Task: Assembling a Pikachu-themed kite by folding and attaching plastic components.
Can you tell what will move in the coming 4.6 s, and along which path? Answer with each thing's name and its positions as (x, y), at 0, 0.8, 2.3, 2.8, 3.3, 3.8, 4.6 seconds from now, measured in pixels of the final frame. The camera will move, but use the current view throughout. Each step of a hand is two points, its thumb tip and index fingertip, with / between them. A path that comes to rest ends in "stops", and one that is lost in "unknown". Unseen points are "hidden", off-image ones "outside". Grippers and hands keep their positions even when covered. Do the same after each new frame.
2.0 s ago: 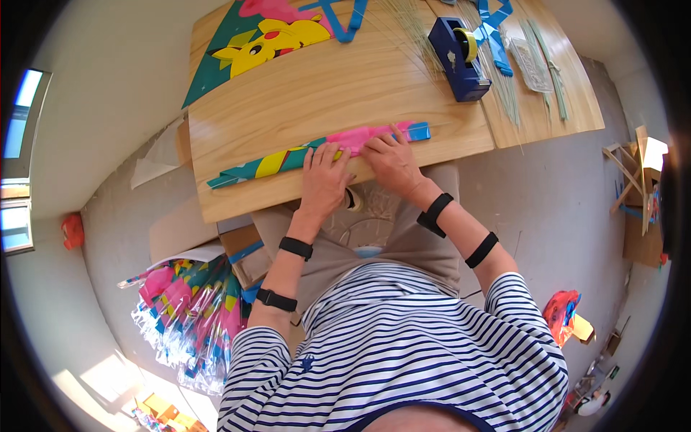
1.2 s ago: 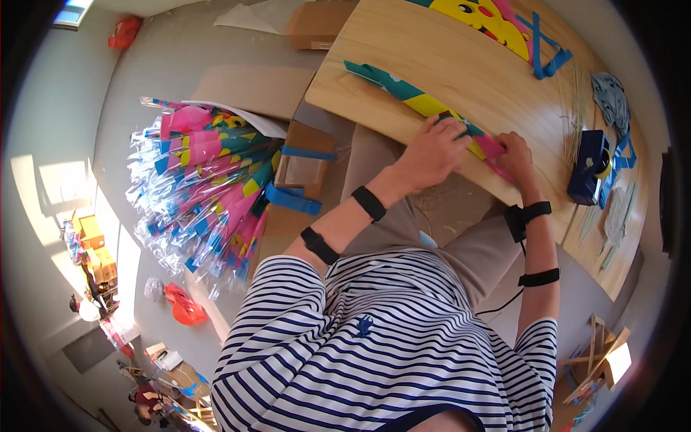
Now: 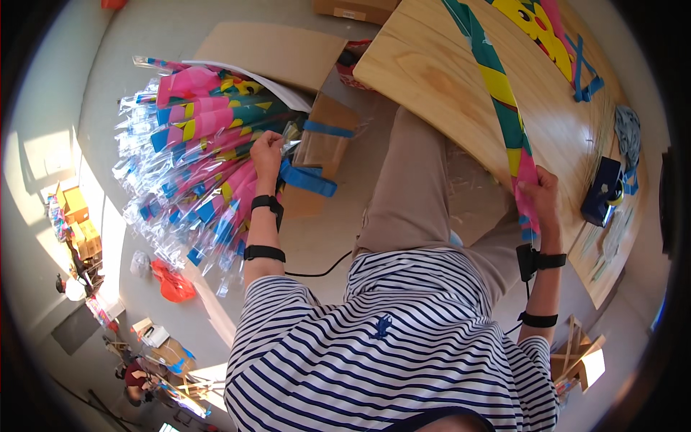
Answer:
rolled green, yellow and pink kite: (510, 119) (465, 69) (556, 115) (564, 126) (514, 261) (504, 265) (503, 260)
clear plastic sleeve: (287, 140) (447, 162) outside (536, 132) (529, 122) (538, 126) (540, 130)
left hand: (280, 141)/(279, 138) (499, 123)/(496, 114) outside (530, 166)/(528, 161) (524, 147)/(523, 140) (532, 148)/(528, 139) (533, 150)/(531, 142)
right hand: (521, 183)/(520, 178) (521, 175)/(516, 151) (546, 183)/(542, 173) (551, 181)/(547, 171) (500, 323)/(502, 312) (489, 329)/(490, 320) (489, 324)/(490, 316)

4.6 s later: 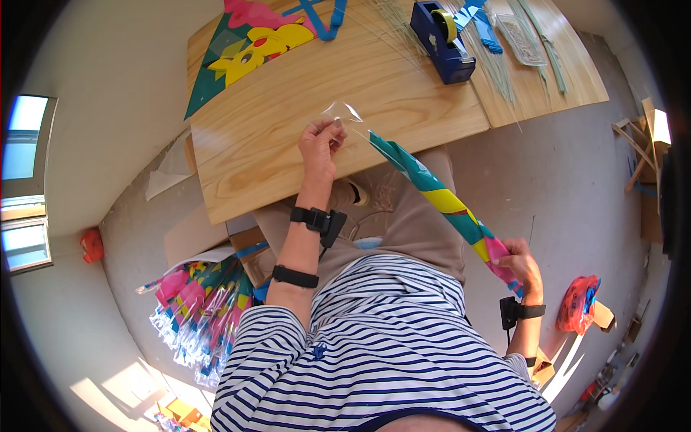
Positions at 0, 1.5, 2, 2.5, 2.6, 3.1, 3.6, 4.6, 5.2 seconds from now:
rolled green, yellow and pink kite: (447, 203) (445, 203) (442, 205) (437, 202) (434, 202) (430, 205) (423, 204) (336, 150) (294, 143)
clear plastic sleeve: (322, 108) (322, 107) (321, 105) (322, 106) (322, 106) (321, 108) (319, 112) (306, 126) (272, 128)
left hand: (337, 123)/(329, 122) (338, 125)/(333, 124) (336, 124)/(332, 124) (338, 123)/(335, 125) (339, 123)/(336, 125) (331, 122)/(339, 123) (339, 127)/(347, 128) (345, 152)/(349, 153) (314, 131)/(308, 128)
right hand: (495, 262)/(492, 254) (490, 265)/(487, 257) (490, 267)/(487, 259) (485, 265)/(482, 257) (482, 264)/(479, 254) (478, 270)/(472, 260) (474, 267)/(467, 255) (400, 196)/(397, 192) (412, 213)/(407, 202)

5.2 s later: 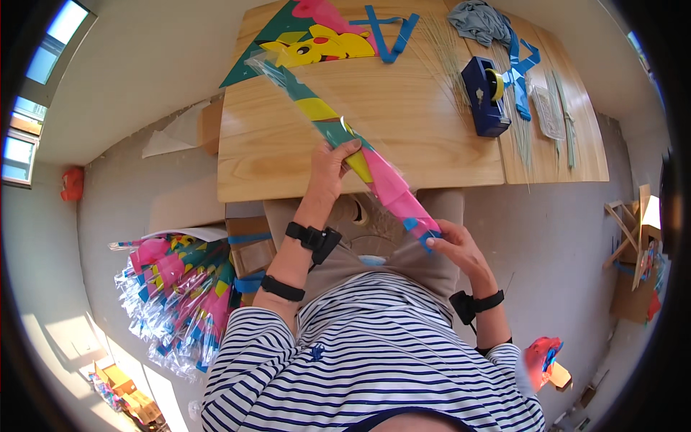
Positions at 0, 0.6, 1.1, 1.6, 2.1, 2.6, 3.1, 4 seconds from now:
rolled green, yellow and pink kite: (348, 146) (345, 112) (316, 93) (317, 73) (314, 70) (315, 71) (322, 69) (324, 71)
clear plastic sleeve: (329, 124) (345, 112) (324, 104) (322, 86) (322, 85) (323, 86) (329, 86) (329, 87)
thin clear adhesive backing strip: hidden hidden hidden hidden hidden (339, 163) (364, 218) (372, 219)
left hand: (357, 141)/(352, 136) (382, 150)/(379, 144) (366, 138)/(361, 127) (327, 133)/(316, 120) (334, 165)/(340, 155) (334, 165)/(339, 153) (335, 163)/(338, 152) (356, 207)/(356, 202)
right hand: (428, 240)/(423, 230) (409, 192)/(405, 199) (395, 190)/(389, 195) (347, 161)/(344, 169) (351, 178)/(347, 173) (347, 180)/(343, 177) (384, 239)/(381, 238) (389, 217)/(390, 217)

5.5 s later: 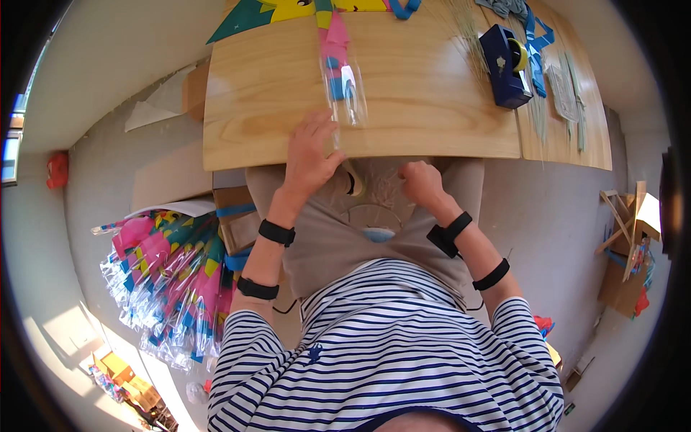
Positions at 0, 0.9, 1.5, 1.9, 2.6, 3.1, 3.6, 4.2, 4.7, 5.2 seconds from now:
clear plastic sleeve: (334, 37) (328, 39) (329, 48) stops
thin clear adhesive backing strip: (397, 179) (372, 176) hidden hidden hidden hidden hidden hidden hidden hidden
left hand: (337, 152)/(334, 125) (327, 150)/(329, 143) (323, 161)/(327, 153) (322, 160)/(326, 153) (313, 162)/(310, 142) (338, 182)/(347, 160) (342, 178)/(346, 152) (343, 179)/(347, 145) (345, 175)/(348, 145) (320, 177)/(322, 148)
right hand: (398, 182)/(398, 179) (377, 177)/(375, 170) (366, 166)/(352, 130) (368, 159)/(362, 144) (364, 139)/(364, 135) (363, 139)/(364, 135) (362, 140)/(363, 135) (365, 141)/(368, 135) (357, 177)/(354, 139) (363, 173)/(358, 140)

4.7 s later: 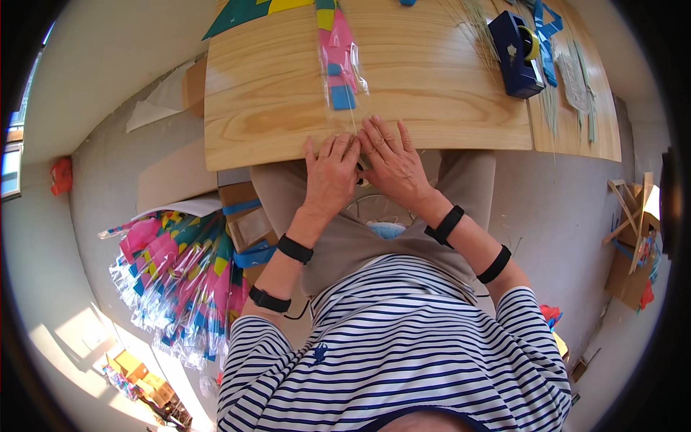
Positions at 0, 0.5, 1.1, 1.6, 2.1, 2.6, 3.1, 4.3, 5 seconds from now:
rolled green, yellow and pink kite: (329, 21) (330, 20) (339, 59) (83, 310) (127, 344) (156, 240) (171, 233) stops
clear plastic sleeve: (336, 39) (334, 37) (349, 93) (77, 336) (122, 355) (147, 247) (160, 240) stops
Pikachu kite sheet: (265, 6) (265, 6) (265, 6) (265, 6) (265, 6) (265, 6) (265, 6) (265, 6) outside
left hand: (354, 169)/(358, 139) (329, 171)/(330, 142) (346, 137)/(344, 90) (54, 303)/(48, 298) (103, 353)/(102, 353) (134, 246)/(134, 250) (149, 239)/(151, 252) (209, 43)/(198, 45) (207, 38)/(206, 38)
right hand: (367, 172)/(363, 133) (373, 167)/(367, 133) (412, 231)/(411, 233) (401, 275)/(404, 271) (326, 254)/(322, 259) (340, 225)/(336, 228) (348, 200)/(344, 194) (403, 85)/(397, 49) (422, 28)/(427, 8)

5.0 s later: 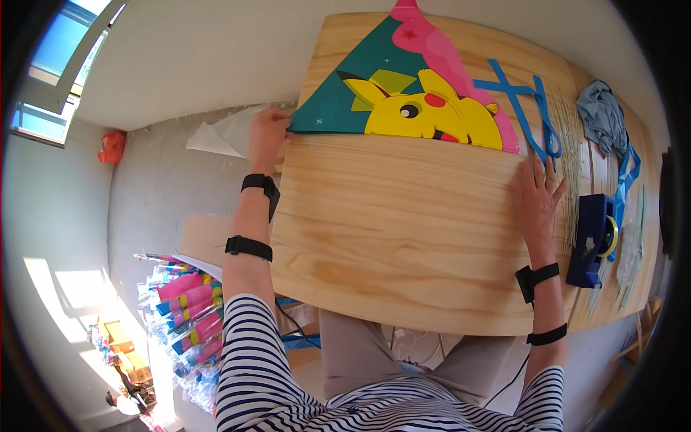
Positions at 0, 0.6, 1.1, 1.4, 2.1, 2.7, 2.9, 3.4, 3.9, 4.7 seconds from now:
Pikachu kite sheet: (402, 92) (407, 90) (408, 93) (420, 93) (451, 219) (425, 253) (421, 252) (430, 292) (454, 279) (421, 229)
left hand: (288, 119)/(287, 118) (293, 104)/(290, 103) (336, 155)/(332, 147) (388, 224)/(386, 213) (348, 141)/(339, 125) (261, 232)/(304, 217) (292, 246)/(306, 235) (436, 321)/(433, 303) (246, 213)/(237, 205) (331, 258)/(308, 230)
right hand: (517, 183)/(529, 160) (498, 206)/(508, 185) (440, 235)/(450, 213) (435, 208)/(424, 190) (465, 319)/(474, 294) (473, 322)/(481, 299) (473, 325)/(480, 302) (453, 330)/(467, 311) (588, 320)/(589, 317) (548, 326)/(550, 323)

